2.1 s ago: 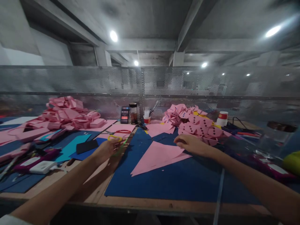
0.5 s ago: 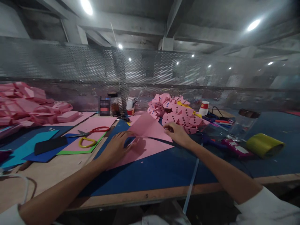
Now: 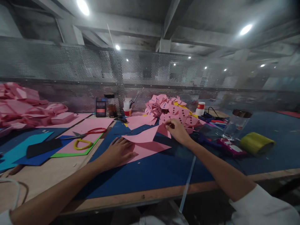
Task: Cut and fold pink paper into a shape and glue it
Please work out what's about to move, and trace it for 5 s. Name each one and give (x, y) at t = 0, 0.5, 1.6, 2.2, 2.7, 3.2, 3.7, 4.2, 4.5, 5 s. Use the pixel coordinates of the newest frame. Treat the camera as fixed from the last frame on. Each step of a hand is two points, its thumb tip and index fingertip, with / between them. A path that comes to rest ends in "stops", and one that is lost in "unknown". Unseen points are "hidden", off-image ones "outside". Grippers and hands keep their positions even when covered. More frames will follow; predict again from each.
pink paper triangle with folded edge: (146, 134) (148, 134) hidden (172, 132) (165, 132) (156, 120) (141, 134) (141, 142) (144, 144) (145, 145)
flat pink paper triangle: (143, 149) (144, 150) (116, 123) (137, 118) (141, 121) (127, 124) stops
left hand: (136, 154)/(136, 144) (135, 150)/(137, 145) (120, 114)/(119, 111) (131, 110)/(130, 107) (142, 124)/(141, 125) (149, 133)/(149, 125) (133, 140)/(131, 140) (135, 143)/(133, 140) (138, 151)/(140, 149) (136, 154)/(138, 155)

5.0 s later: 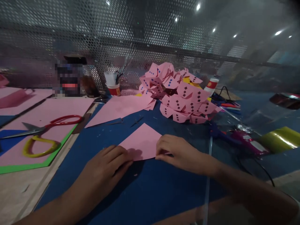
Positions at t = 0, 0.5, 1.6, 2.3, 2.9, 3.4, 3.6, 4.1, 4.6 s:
pink paper triangle with folded edge: (143, 143) (142, 147) (143, 150) (143, 150) (144, 152) (145, 150) stops
left hand: (130, 162)/(134, 161) (132, 165)/(131, 165) (132, 165)/(129, 170) (136, 164)/(129, 168) (136, 164)/(129, 167) (138, 166)/(132, 168) (144, 168)/(139, 168) (144, 162)/(138, 166) (145, 162)/(136, 165)
right hand: (157, 158)/(159, 158) (158, 160)/(160, 160) (154, 164)/(158, 163) (156, 163)/(159, 163) (163, 166)/(161, 165) (165, 163)/(165, 164) (166, 163)/(166, 164) (161, 163)/(164, 162) (164, 165)/(163, 164)

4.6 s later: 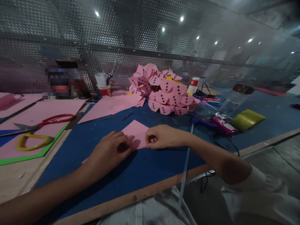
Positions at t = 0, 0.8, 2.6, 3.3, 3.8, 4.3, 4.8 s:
right hand: (150, 146)/(150, 146) (157, 145)/(156, 145) (170, 141)/(167, 141) (172, 140)/(168, 141) (174, 140)/(170, 140) (167, 133)/(164, 132) (138, 150)/(139, 147)

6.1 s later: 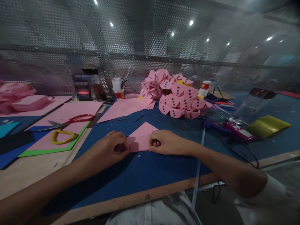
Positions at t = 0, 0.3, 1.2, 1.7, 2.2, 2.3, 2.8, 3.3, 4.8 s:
left hand: (129, 150)/(126, 152) (125, 151)/(122, 151) (115, 152)/(112, 153) (112, 153)/(108, 153) (110, 154)/(106, 155) (110, 154)/(106, 155) (108, 152)/(103, 154) (126, 153)/(125, 149) (130, 153)/(141, 153)

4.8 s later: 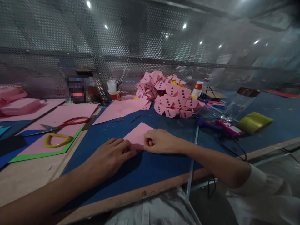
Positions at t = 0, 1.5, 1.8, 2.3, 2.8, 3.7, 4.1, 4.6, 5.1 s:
right hand: (147, 147)/(148, 146) (156, 147)/(154, 146) (158, 147)/(154, 146) (159, 147)/(154, 146) (161, 147)/(157, 145) (165, 144)/(163, 144) (169, 143)/(168, 142) (175, 143)/(171, 142) (179, 142)/(173, 141)

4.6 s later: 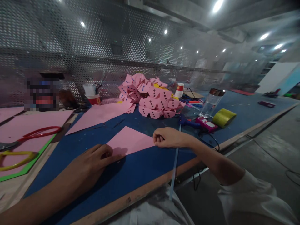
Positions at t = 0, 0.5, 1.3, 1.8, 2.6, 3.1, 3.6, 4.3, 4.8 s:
pink paper triangle with folded edge: (128, 141) (128, 142) (128, 142) (129, 142) (129, 142) (123, 141) (120, 140) (123, 138) (123, 138)
left hand: (107, 159)/(124, 155) (107, 159)/(125, 155) (107, 159)/(125, 155) (107, 159)/(125, 154) (106, 158)/(126, 154) (108, 159)/(126, 156) (107, 159)/(123, 156) (116, 156)/(116, 158) (117, 155)/(116, 157)
right hand: (159, 144)/(156, 143) (163, 142)/(158, 142) (160, 143)/(158, 142) (164, 142)/(158, 142) (169, 140)/(162, 141) (157, 128)/(144, 127) (125, 153)/(126, 151) (127, 152)/(128, 151) (128, 152)/(128, 151)

